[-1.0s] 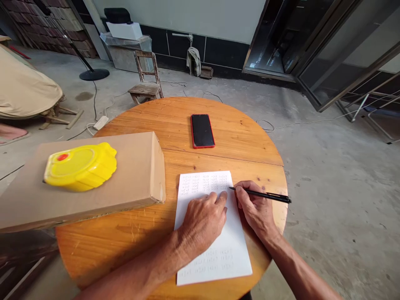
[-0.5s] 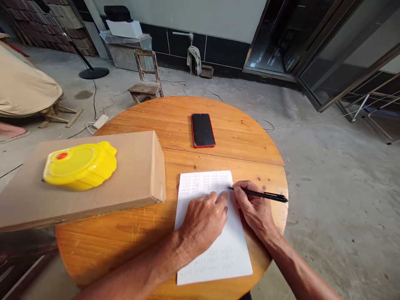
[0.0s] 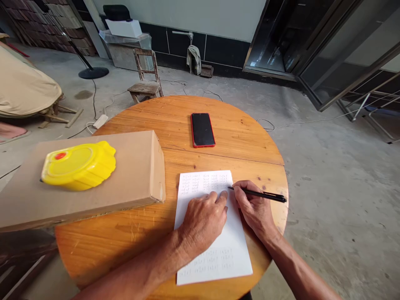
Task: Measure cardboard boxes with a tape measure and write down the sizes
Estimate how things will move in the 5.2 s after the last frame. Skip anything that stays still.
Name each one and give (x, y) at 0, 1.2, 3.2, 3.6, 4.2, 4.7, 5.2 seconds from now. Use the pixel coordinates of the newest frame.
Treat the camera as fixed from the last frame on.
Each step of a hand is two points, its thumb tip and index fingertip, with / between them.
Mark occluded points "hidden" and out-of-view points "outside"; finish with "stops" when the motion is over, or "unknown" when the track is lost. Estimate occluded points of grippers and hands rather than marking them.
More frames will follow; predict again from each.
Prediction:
black pen: (259, 194) (262, 195) (214, 219) stops
right hand: (238, 187)/(234, 193) (245, 184)/(240, 177) unknown

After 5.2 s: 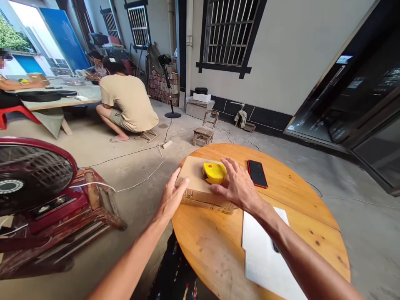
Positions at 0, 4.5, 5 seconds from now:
brown cardboard box: (205, 185) (221, 199) (222, 198)
left hand: (184, 179)/(178, 169) (194, 198)/(187, 179) (197, 199)/(190, 181)

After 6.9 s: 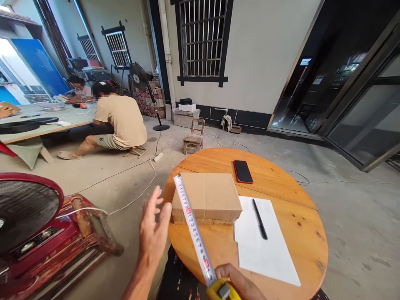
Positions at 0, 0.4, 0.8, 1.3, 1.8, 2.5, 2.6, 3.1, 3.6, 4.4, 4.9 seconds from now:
black pen: (260, 219) (260, 219) (260, 219) (261, 219) (285, 220) (353, 239) (328, 232) (274, 213) (266, 214) (262, 221) (262, 220)
yellow tape measure: hidden (239, 298) (197, 193) (197, 174) stops
left hand: (167, 204)/(159, 187) (162, 206)/(162, 200) (190, 208)/(185, 189) (193, 197)/(190, 183) (236, 246)/(239, 228) (250, 262)/(251, 242) (250, 262)/(252, 241) (247, 257)/(252, 239) (241, 236)/(247, 234) (241, 233)/(244, 228) (241, 233)/(245, 230)

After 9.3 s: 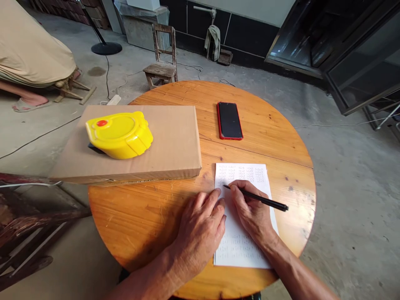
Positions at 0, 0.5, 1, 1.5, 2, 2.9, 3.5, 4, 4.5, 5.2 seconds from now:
black pen: (257, 197) (255, 197) (261, 196) (257, 195) (257, 196) (267, 196) (246, 196) (248, 180) stops
yellow tape measure: (120, 135) (120, 135) (120, 135) (120, 135) (120, 135) (120, 135) (120, 135) (120, 135) (116, 131) (277, 229)
brown cardboard box: (132, 145) (132, 145) (132, 145) (132, 145) (132, 145) (132, 145) (132, 145) (132, 145) (132, 145) (163, 204)
left hand: (219, 213)/(224, 208) (220, 213)/(225, 208) (220, 213)/(226, 202) (220, 213)/(225, 203) (220, 213)/(225, 209) (220, 213)/(228, 202) (226, 262)/(233, 229) (243, 265)/(245, 230) (52, 172)/(17, 142) (107, 258)/(108, 227)
right hand: (233, 186)/(229, 190) (232, 187)/(229, 191) (236, 185)/(233, 189) (233, 186)/(230, 191) (234, 186)/(230, 191) (242, 184)/(240, 190) (256, 192)/(240, 179) (272, 209)/(257, 196) (113, 155)/(119, 107) (309, 244)/(274, 198)

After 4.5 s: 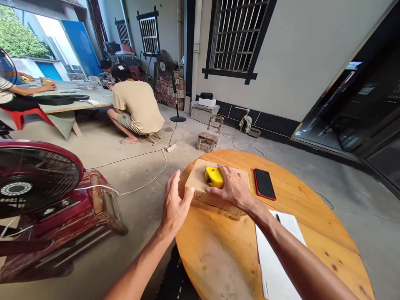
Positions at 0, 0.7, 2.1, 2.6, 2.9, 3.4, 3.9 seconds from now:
yellow tape measure: (214, 177) (306, 251) outside outside outside (327, 264) (331, 253)
brown cardboard box: (216, 190) (225, 226) (231, 235) (231, 235) (231, 235) (233, 233) (233, 231)
left hand: (190, 188)/(181, 172) (197, 246)/(189, 230) outside outside (165, 276)/(171, 294) (192, 219)/(182, 195) (194, 219)/(195, 199)
right hand: (212, 187)/(218, 167) (321, 254)/(302, 234) unknown

